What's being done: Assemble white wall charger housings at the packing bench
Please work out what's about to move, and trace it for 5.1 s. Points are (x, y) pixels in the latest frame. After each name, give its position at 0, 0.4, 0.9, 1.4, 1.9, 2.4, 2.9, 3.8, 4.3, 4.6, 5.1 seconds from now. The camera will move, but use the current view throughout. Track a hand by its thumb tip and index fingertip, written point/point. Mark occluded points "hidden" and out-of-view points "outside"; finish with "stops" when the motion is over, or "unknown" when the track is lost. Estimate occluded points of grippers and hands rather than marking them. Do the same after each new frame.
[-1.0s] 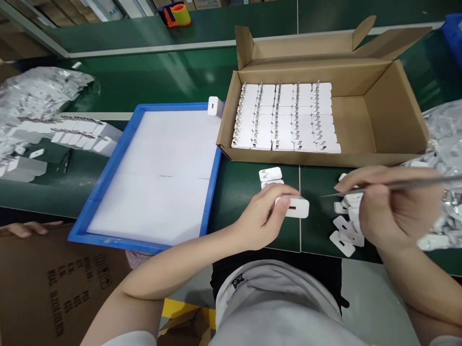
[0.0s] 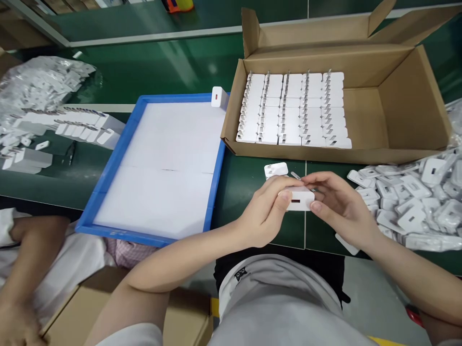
left hand: (292, 194)/(308, 188) (297, 198)/(310, 193) (300, 198)/(314, 197) (297, 196)/(315, 194) (298, 199)/(317, 194) (298, 194)/(311, 193) (295, 188)/(310, 193) (299, 194)/(306, 185) stops
right hand: (310, 203)/(305, 180) (309, 208)/(306, 191) (308, 208)/(310, 196) (310, 208)/(311, 194) (309, 209)/(313, 194) (309, 207)/(308, 192) (310, 200)/(307, 193) (313, 204)/(315, 185) stops

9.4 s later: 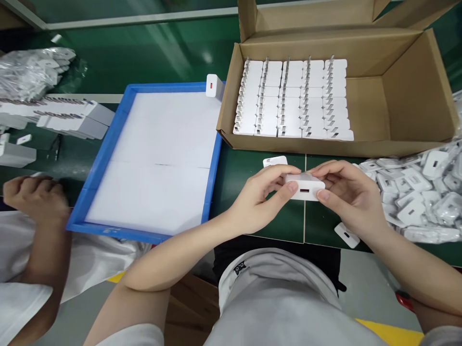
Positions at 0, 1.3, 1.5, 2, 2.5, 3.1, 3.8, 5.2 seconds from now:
left hand: (299, 184)/(305, 177) (298, 188)/(303, 179) (299, 188)/(303, 178) (300, 186)/(304, 180) (301, 187)/(304, 180) (300, 188)/(303, 182) (301, 195)/(308, 178) (300, 191)/(305, 176)

